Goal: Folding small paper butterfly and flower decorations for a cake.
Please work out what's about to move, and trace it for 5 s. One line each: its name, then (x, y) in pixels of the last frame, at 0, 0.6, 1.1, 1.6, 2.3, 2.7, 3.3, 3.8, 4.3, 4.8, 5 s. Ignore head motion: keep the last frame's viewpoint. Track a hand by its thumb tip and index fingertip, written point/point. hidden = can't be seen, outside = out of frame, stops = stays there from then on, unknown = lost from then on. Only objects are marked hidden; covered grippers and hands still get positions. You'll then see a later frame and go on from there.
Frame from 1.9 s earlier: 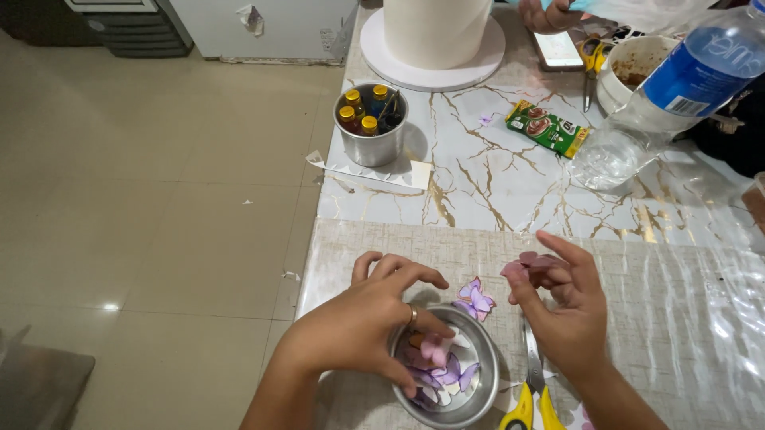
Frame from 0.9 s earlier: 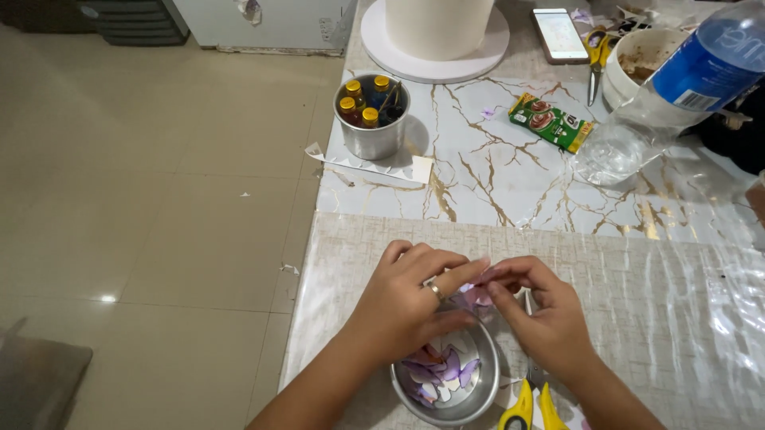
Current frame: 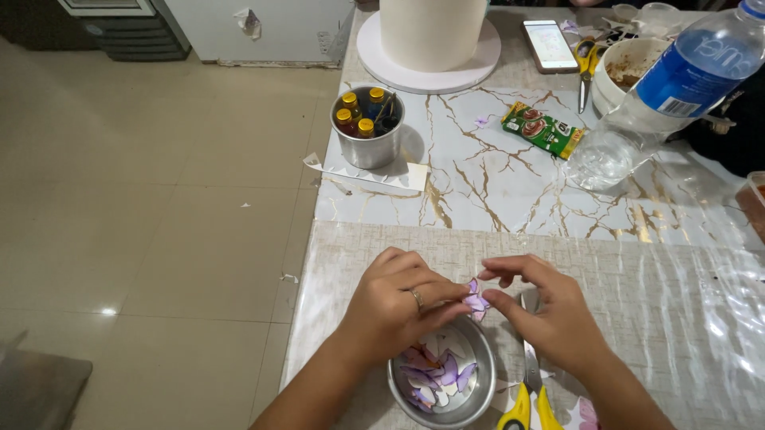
pink paper butterfly: (457, 303) (453, 362) (453, 362) (453, 362) hidden hidden hidden hidden hidden hidden hidden
purple paper butterfly: (476, 301) (480, 302) (478, 286) (467, 284) (482, 280) (468, 350) hidden hidden hidden hidden hidden
purple paper butterfly: hidden hidden hidden hidden hidden (517, 275) (495, 295) (504, 284) (525, 286) (487, 296) (471, 300)
left hand: (465, 315)/(464, 292) (456, 336)/(448, 296) (451, 292)/(449, 280) (452, 279)/(451, 269) (464, 287)/(462, 273) (445, 333)/(456, 301) (465, 311)/(465, 289) (460, 327)/(464, 296) (454, 383)/(434, 332) (447, 363)/(436, 345) (462, 333)/(457, 317)
right hand: (488, 298)/(487, 265) (479, 320)/(482, 282) (488, 293)/(490, 276) (481, 290)/(479, 277) (483, 296)/(488, 280) (512, 271)/(506, 261) (496, 290)/(496, 277) (506, 282)/(503, 261) (533, 256)/(515, 262) (516, 273)/(510, 277) (486, 316)/(477, 309)

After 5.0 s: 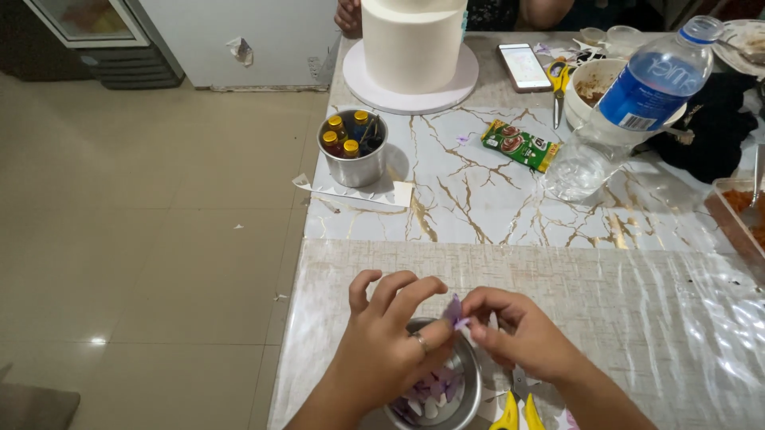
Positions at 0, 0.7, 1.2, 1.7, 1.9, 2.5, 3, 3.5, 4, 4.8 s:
purple paper butterfly: (455, 314) (463, 317) (457, 319) (450, 321) (430, 350) hidden hidden hidden hidden hidden
purple paper butterfly: hidden hidden hidden hidden hidden (481, 318) (467, 324) (458, 319) (455, 328) (443, 329)
left hand: (447, 345)/(440, 331) (453, 333)/(428, 327) (463, 335)/(448, 304) (437, 343)/(431, 321) (416, 366)/(409, 342) (463, 355)/(459, 334) (464, 349)/(457, 306) (451, 337)/(446, 319) (460, 345)/(457, 299) (451, 346)/(416, 304)
right hand: (472, 329)/(464, 323) (467, 325)/(462, 309) (476, 312)/(477, 307) (495, 291)/(481, 281) (499, 283)/(484, 283) (503, 276)/(468, 280) (474, 310)/(474, 268) (472, 310)/(466, 286) (479, 315)/(476, 295) (498, 284)/(487, 267)

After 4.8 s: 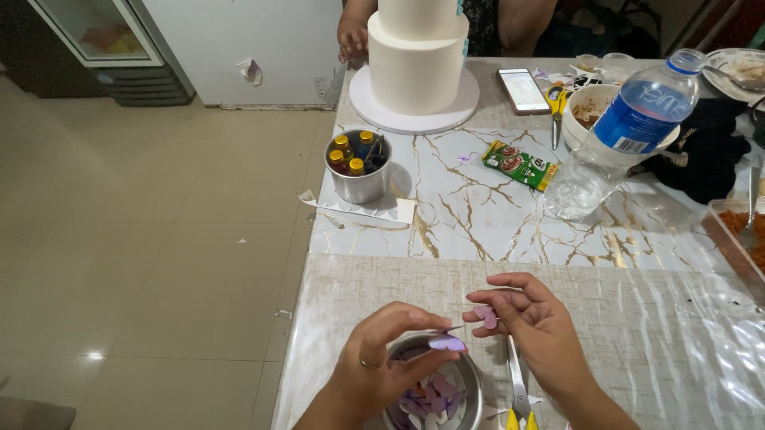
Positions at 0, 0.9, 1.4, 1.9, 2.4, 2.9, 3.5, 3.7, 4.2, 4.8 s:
small pink paper butterfly: (485, 315) (465, 330) (462, 319) (462, 340) (448, 359) hidden hidden hidden hidden hidden
left hand: (454, 359)/(421, 317) (450, 359)/(451, 326) (451, 346)/(452, 309) (455, 351)/(453, 328) (443, 366)/(451, 340) (415, 334)/(409, 321) (410, 329)/(402, 316) (414, 331)/(405, 320) (415, 336)/(410, 319) (427, 350)/(410, 324)
right hand: (498, 299)/(488, 282) (475, 330)/(476, 324) (473, 327)/(466, 317) (476, 334)/(460, 333) (499, 305)/(480, 299) outside/(407, 401) (424, 429)/(387, 375) (409, 420)/(392, 386) (421, 414)/(399, 402) (418, 419)/(389, 384)

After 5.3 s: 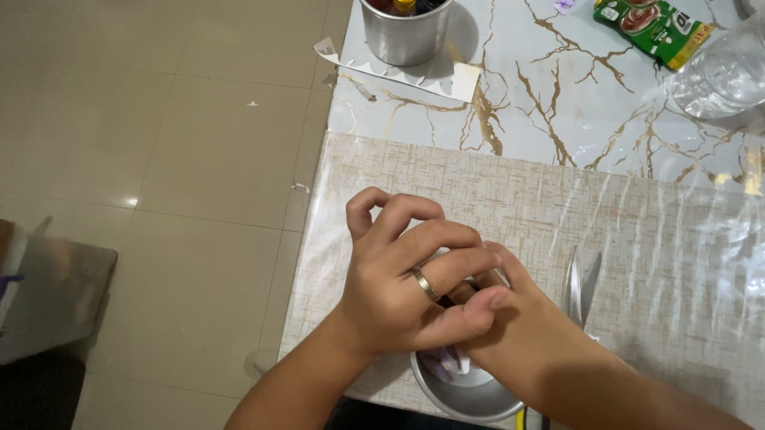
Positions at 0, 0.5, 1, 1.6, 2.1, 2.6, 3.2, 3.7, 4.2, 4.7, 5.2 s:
pink paper butterfly: hidden hidden hidden hidden (466, 298) (532, 225) (547, 231) (566, 219) (548, 217) (540, 233) (541, 233)
orange paper butterfly: hidden hidden hidden hidden hidden (532, 269) (553, 238) (489, 198) hidden hidden hidden
left hand: (504, 298)/(485, 260) (501, 290)/(489, 263) (492, 290)/(488, 272) (487, 394)/(455, 337) (458, 312)/(451, 292) (525, 250)/(523, 249) (535, 235)/(535, 234) (478, 190)/(499, 182) (527, 252)/(529, 249) (544, 256)/(520, 261) (537, 249)/(530, 256)
right hand: (465, 344)/(434, 316) (469, 346)/(454, 338) (531, 375)/(507, 367) (512, 364)/(511, 333) (519, 370)/(463, 298) (536, 248)/(549, 216) (562, 250)/(577, 205) (586, 221)/(579, 206) (565, 224)/(562, 211) (550, 243)/(562, 229) (567, 238)/(566, 220)

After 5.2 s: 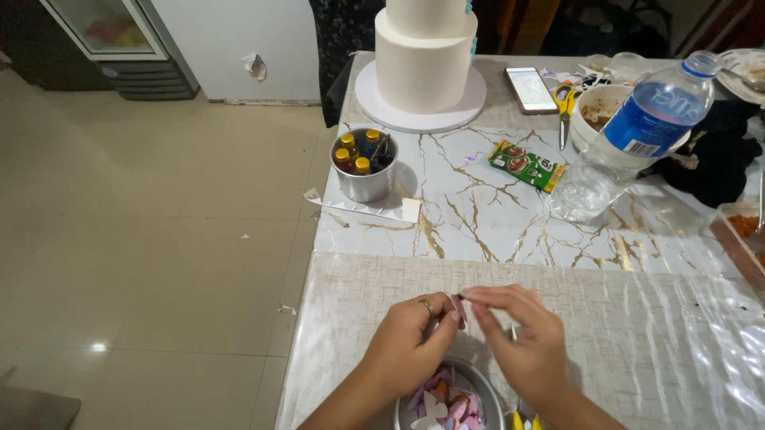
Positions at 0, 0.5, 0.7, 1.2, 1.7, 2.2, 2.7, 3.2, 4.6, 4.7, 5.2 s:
pink paper butterfly: (458, 307) (451, 378) hidden hidden hidden hidden hidden hidden hidden hidden hidden
pink paper butterfly: hidden hidden hidden hidden hidden (451, 305) (462, 297) (464, 300) (465, 351) (451, 388) (442, 400)
orange paper butterfly: hidden hidden hidden (432, 320) (451, 302) (439, 289) (398, 280) (432, 321) (435, 318) (431, 315) (449, 331)
left hand: (455, 316)/(454, 324) (422, 285)/(437, 303) (442, 298)/(455, 303) (423, 291)/(443, 299) (434, 294)/(450, 296) (430, 290)/(435, 298) (393, 269)/(395, 260) (444, 308)/(442, 295) (431, 297)/(436, 287) (426, 293)/(433, 284) (447, 311)/(454, 305)
right hand: (476, 309)/(471, 297) (448, 390)/(454, 367) (437, 370)/(452, 332) (445, 333)/(449, 323) (463, 315)/(463, 307) (453, 326)/(462, 293) (478, 310)/(479, 305) (479, 307)/(475, 299) (482, 344)/(470, 339) (468, 381)/(456, 372) (461, 342)/(469, 324)

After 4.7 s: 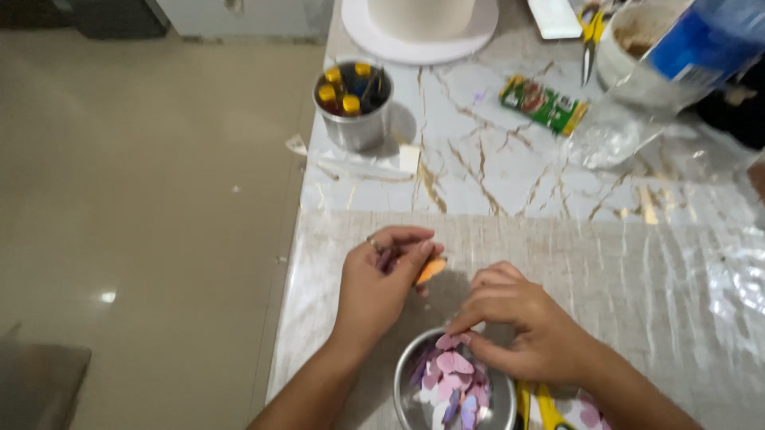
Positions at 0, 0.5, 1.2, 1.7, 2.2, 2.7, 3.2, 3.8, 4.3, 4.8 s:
orange paper butterfly: (430, 270) (450, 287) (466, 266) (488, 244) (479, 257) (457, 266) (459, 264) (482, 269) (443, 378) (443, 378)
orange paper butterfly: hidden hidden (449, 279) (449, 269) (461, 272) (459, 291) (455, 290) (449, 252) (471, 271) (467, 278)
left hand: (425, 246)/(432, 236) (448, 266)/(456, 258) (449, 269)/(454, 255) (442, 267)/(448, 237) (467, 290)/(463, 263) (463, 279)/(454, 274) (459, 274)/(456, 275) (438, 253)/(447, 250) (456, 270)/(456, 264) (459, 282)/(465, 263)
right hand: (471, 342)/(458, 333) (464, 299)/(473, 278) (480, 273)/(475, 256) (498, 253)/(495, 229) (486, 263)/(480, 254) (479, 280)/(469, 259) (474, 284)/(466, 255) (499, 273)/(487, 257) (486, 274)/(489, 245) (481, 274)/(473, 264)

